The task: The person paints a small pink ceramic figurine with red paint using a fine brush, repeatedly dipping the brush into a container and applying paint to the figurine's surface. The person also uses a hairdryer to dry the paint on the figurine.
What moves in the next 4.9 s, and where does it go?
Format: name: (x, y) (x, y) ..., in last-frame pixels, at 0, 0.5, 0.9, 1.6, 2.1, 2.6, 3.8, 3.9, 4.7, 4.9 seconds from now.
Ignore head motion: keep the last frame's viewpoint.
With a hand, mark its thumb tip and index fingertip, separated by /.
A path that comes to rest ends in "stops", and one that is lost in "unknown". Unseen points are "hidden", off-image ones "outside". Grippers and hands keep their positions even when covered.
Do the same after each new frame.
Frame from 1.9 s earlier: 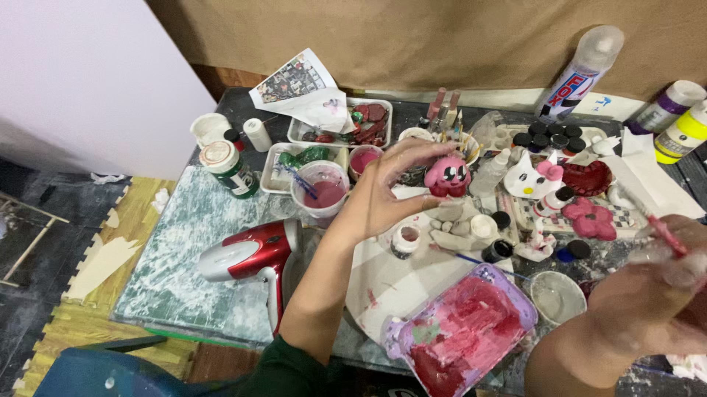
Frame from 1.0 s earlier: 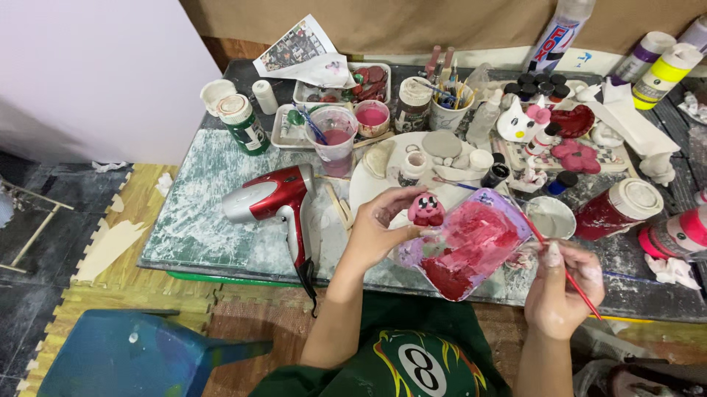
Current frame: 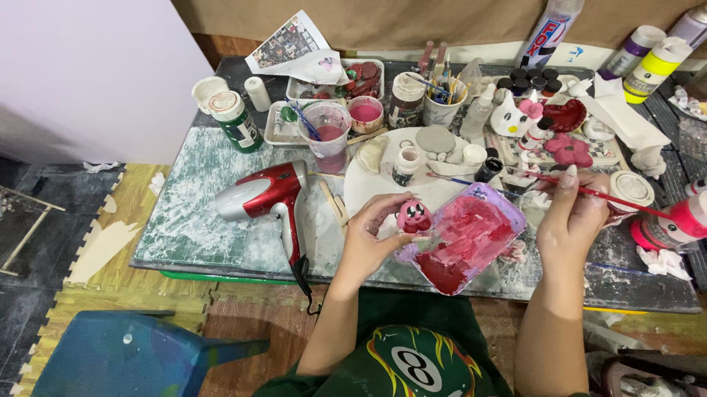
small pink ceramic figurine: (414, 217) (423, 230) (425, 234) (427, 235) (428, 235) (428, 234) (417, 226) (419, 227) (400, 219) (384, 209)
fine red-handled paintbrush: (597, 194) (572, 291) (556, 305) (551, 299) (552, 300) (552, 300) (554, 284) (547, 285) (531, 242) (495, 231)
left hand: (412, 239)/(408, 196) (423, 252)/(419, 206) (426, 259)/(422, 211) (429, 261)/(422, 213) (429, 260)/(422, 213) (428, 260)/(422, 213) (419, 248)/(414, 204) (419, 249)/(415, 206) (400, 239)/(394, 199) (389, 228)/(381, 192)
right hand: (572, 177)/(563, 186) (531, 267)/(543, 266) (505, 274)/(526, 273) (500, 268)/(519, 270) (500, 268)/(519, 268) (503, 270)/(519, 270) (506, 258)/(518, 260) (499, 258)/(511, 261) (503, 223)/(509, 217) (485, 222)/(481, 207)

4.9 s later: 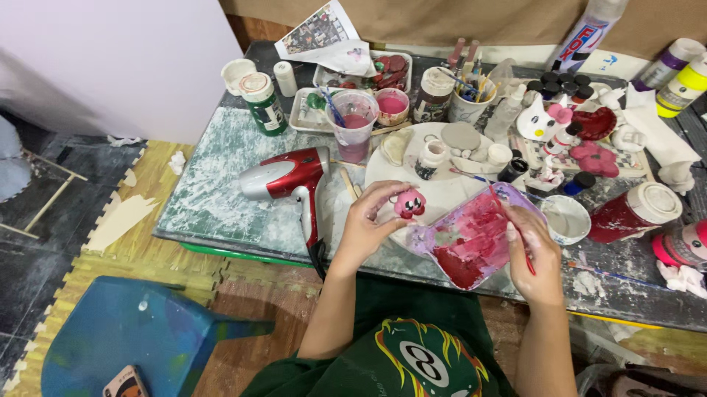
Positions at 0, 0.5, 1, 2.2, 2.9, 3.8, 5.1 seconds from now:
small pink ceramic figurine: (409, 204) (399, 200) (400, 198) (401, 198) (406, 204) (422, 212) (444, 244)
fine red-handled paintbrush: (519, 237) (469, 223) (456, 221) (596, 187) (585, 180) (615, 209) (570, 332)
left hand: (412, 224)/(408, 187) (403, 220)/(397, 184) (400, 216)/(401, 182) (403, 218)/(400, 181) (396, 206)/(410, 186) (408, 210)/(431, 194) (427, 247)/(450, 209)
right hand: (509, 227)/(508, 211) (495, 251)/(498, 230) (473, 243)/(481, 234) (612, 218)/(613, 218) (593, 172)/(590, 181) (628, 204)/(608, 210) (524, 297)/(540, 296)

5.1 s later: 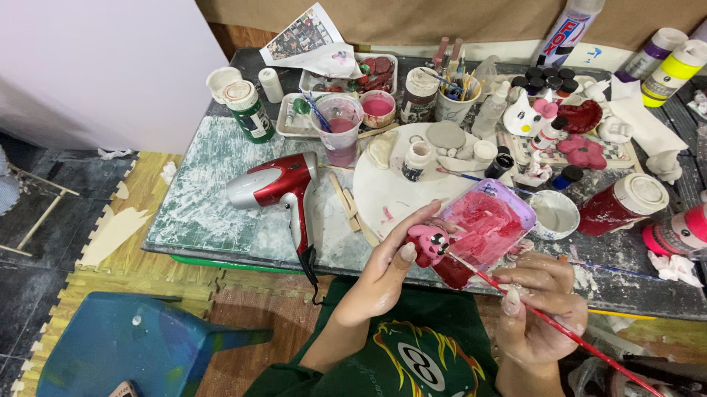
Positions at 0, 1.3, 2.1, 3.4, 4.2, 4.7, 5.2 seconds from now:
small pink ceramic figurine: (429, 244) (426, 245) (427, 246) (427, 245) (427, 244) (407, 221) (405, 215)
fine red-handled paintbrush: (556, 324) (551, 325) (551, 323) (553, 321) (557, 321) (626, 193) (571, 164)
left hand: (410, 247)/(434, 207) (409, 248)/(431, 208) (410, 249)/(431, 209) (410, 250)/(432, 210) (410, 248)/(431, 209) (411, 237)/(408, 194) (412, 237)/(400, 190)
right hand: (510, 291)/(525, 290) (505, 292)/(522, 291) (505, 291)/(524, 291) (509, 289)/(526, 287) (510, 286)/(531, 286) (585, 172)/(588, 183) (539, 156)/(549, 165)

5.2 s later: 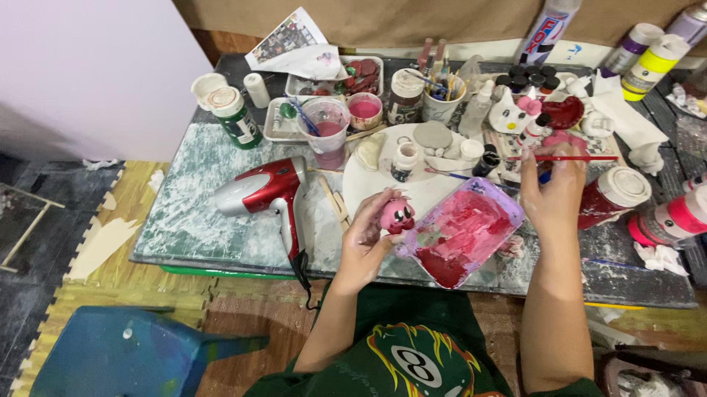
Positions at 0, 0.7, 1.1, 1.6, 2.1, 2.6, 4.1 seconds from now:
small pink ceramic figurine: (397, 216) (395, 219) (390, 213) (376, 202) (354, 177) (361, 169) (380, 176)
fine red-handled paintbrush: (559, 159) (589, 175) (571, 175) (430, 114) (325, 89) (335, 89) (659, 201)
left hand: (404, 238)/(391, 191) (400, 242)/(388, 195) (394, 233)/(380, 187) (381, 221)/(369, 182) (359, 195)/(331, 154) (366, 186)/(333, 144) (386, 190)/(353, 149)
right hand: (527, 152)/(537, 160) (547, 161)/(556, 163) (557, 163)/(561, 166) (424, 116)/(430, 113) (325, 101)/(330, 88) (332, 103)/(339, 90) (663, 190)/(650, 200)

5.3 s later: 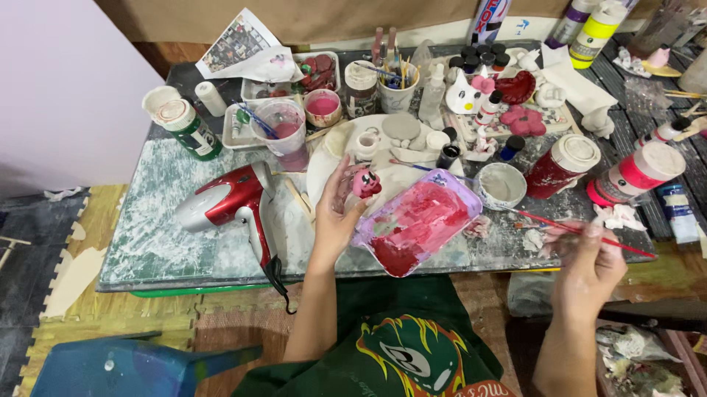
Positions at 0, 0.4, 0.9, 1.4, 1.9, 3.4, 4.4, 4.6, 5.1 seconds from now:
fine red-handled paintbrush: (580, 232) (512, 224) (475, 215) (482, 219) (509, 212) (526, 226) (476, 216) (478, 213) (495, 235)
right hand: (581, 225)/(567, 229) (492, 214)/(495, 218) (455, 204)/(461, 205) (462, 207)/(468, 208) (506, 203)/(507, 210) (523, 218)/(526, 231) (461, 204)/(461, 204) (459, 203)/(459, 204) (471, 228)/(474, 234)

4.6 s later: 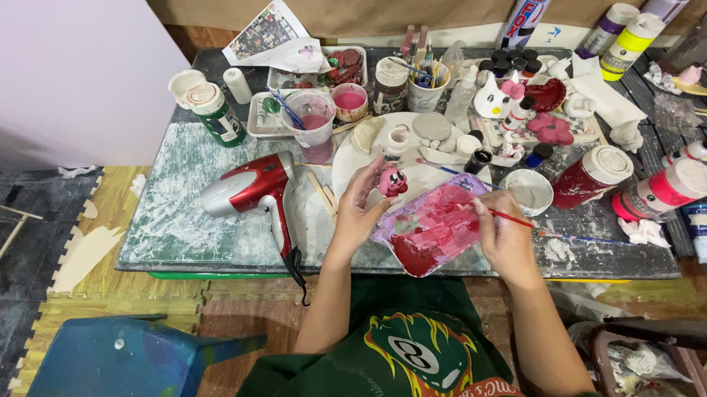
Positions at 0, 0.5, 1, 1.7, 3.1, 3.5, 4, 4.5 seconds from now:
small pink ceramic figurine: (392, 183) (393, 180) (394, 182) (420, 214) (425, 195) (416, 178) stops
fine red-handled paintbrush: (502, 215) (518, 238) (522, 241) (569, 251) (539, 263) (517, 256) (517, 255) (526, 254)
purple paint palette tray: (434, 224) (434, 224) (434, 224) (434, 224) (457, 226) (450, 226) stops
left hand: (393, 202)/(381, 158) (394, 202)/(384, 156) (396, 203)/(385, 157) (416, 237)/(409, 185) (426, 215)/(413, 174) (422, 198)/(407, 160) stops
right hand: (483, 204)/(483, 205) (494, 229)/(496, 235) (501, 230)/(501, 231) (579, 243)/(562, 258) (512, 245)/(515, 256) (482, 245)/(485, 253) (488, 242)/(492, 248) (490, 241)/(495, 245)

